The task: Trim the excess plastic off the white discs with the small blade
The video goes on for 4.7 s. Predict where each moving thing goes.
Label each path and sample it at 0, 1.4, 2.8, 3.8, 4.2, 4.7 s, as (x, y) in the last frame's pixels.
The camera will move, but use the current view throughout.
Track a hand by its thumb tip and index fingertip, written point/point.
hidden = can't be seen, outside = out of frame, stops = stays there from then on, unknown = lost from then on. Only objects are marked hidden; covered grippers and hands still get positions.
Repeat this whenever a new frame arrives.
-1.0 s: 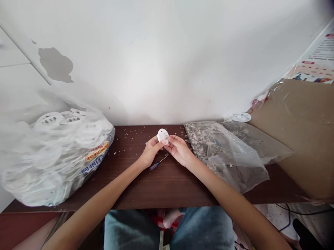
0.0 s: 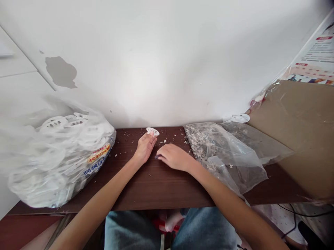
white plastic disc: (152, 131) (172, 148) (173, 149) (173, 148) (172, 148) (173, 150)
small purple-handled blade tool: (158, 157) (187, 140) (189, 139) (189, 139) (191, 140) (193, 141)
left hand: (153, 132)/(153, 133) (173, 150)/(174, 146) (173, 151)/(175, 147) (172, 152)/(175, 146) (171, 152)/(174, 147) (173, 155)/(175, 149)
right hand: (159, 158)/(158, 157) (196, 127)/(191, 143) (199, 127)/(193, 143) (199, 127)/(193, 143) (201, 127)/(194, 144) (206, 127)/(197, 144)

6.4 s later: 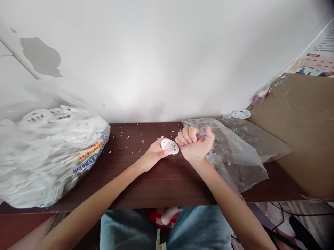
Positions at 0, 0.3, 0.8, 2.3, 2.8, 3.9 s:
white plastic disc: (170, 146) (167, 147) (158, 138) (157, 136) (158, 137) (159, 139)
small purple-handled blade tool: (193, 138) (186, 140) (172, 142) (166, 141) stops
left hand: (169, 152)/(172, 142) (168, 151)/(171, 140) (150, 132)/(161, 139) (161, 140)/(163, 137) (162, 140)/(164, 138) (163, 144)/(165, 140)
right hand: (210, 124)/(196, 142) (200, 126)/(190, 145) (163, 142)/(164, 139) (166, 143)/(169, 145) stops

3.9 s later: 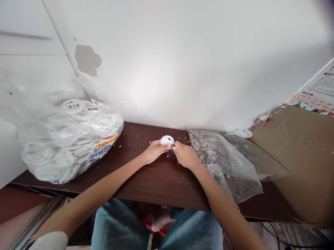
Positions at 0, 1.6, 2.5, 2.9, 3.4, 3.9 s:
white plastic disc: (167, 141) (163, 136) (169, 147) (169, 148) (170, 147) (171, 151)
small purple-handled blade tool: (173, 146) (187, 137) (178, 146) (178, 145) (181, 142) (178, 144)
left hand: (171, 146)/(172, 144) (170, 142)/(167, 139) (169, 150)/(174, 145) (167, 151)/(175, 145) (168, 153)/(173, 138) (168, 155)/(172, 138)
right hand: (173, 148)/(175, 151) (185, 137)/(188, 144) (176, 146)/(174, 147) (176, 146)/(177, 146) (174, 141)/(177, 143) (170, 146)/(170, 144)

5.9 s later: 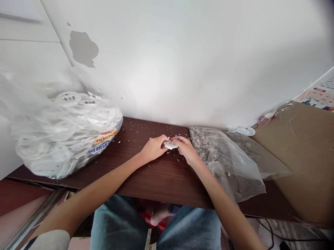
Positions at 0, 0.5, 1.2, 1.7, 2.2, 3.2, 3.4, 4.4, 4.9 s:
white plastic disc: (171, 144) (171, 146) (172, 147) (171, 146) (171, 148) (172, 147) (172, 146) (165, 133) (167, 137)
small purple-handled blade tool: hidden hidden (179, 140) (179, 139) (179, 140) (179, 143) (180, 143) (172, 141) (173, 145)
left hand: (167, 147)/(168, 143) (168, 146)/(171, 143) (168, 146)/(171, 145) (169, 145)/(170, 143) (168, 146)/(171, 144) (169, 146)/(171, 146) (169, 146)/(171, 143) (169, 138)/(169, 138) (168, 142)/(170, 141)

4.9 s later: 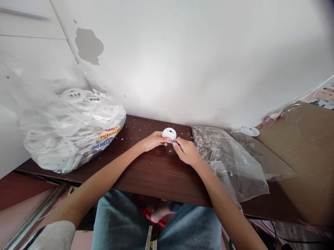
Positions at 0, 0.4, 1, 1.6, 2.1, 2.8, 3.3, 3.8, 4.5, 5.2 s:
white plastic disc: (169, 135) (169, 136) (170, 137) (169, 136) (170, 135) (169, 133) (167, 132) (173, 144) (171, 143) (138, 97)
small purple-handled blade tool: (175, 143) (175, 144) (176, 145) (176, 144) (175, 142) (178, 138) (194, 129) (193, 135) (189, 137) (189, 137)
left hand: (171, 140)/(172, 140) (171, 142)/(172, 141) (171, 143)/(172, 142) (171, 144)/(172, 142) (172, 142)/(171, 142) (174, 139)/(174, 136) (173, 138)/(171, 135) (169, 145)/(171, 146) (167, 141)/(170, 141) (141, 101)/(139, 94)
right hand: (174, 144)/(176, 148) (173, 145)/(173, 147) (174, 146)/(173, 147) (174, 146)/(173, 146) (174, 145)/(176, 147) (178, 140)/(180, 144) (193, 129)/(192, 137) (193, 137)/(194, 138) (192, 138)/(192, 138) (192, 139)/(192, 139)

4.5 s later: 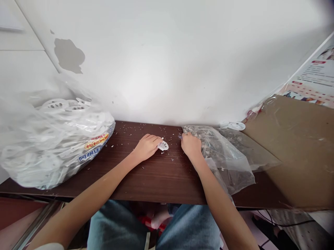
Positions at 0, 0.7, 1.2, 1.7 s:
white plastic disc: (163, 145) (122, 103) hidden hidden
small purple-handled blade tool: (181, 138) (180, 138) (179, 137) (172, 140)
left hand: (158, 144)/(161, 144) (125, 107)/(124, 100) unknown
right hand: (184, 139)/(184, 139) (183, 140)/(184, 139) (181, 139)/(183, 138) (177, 140)/(176, 139)

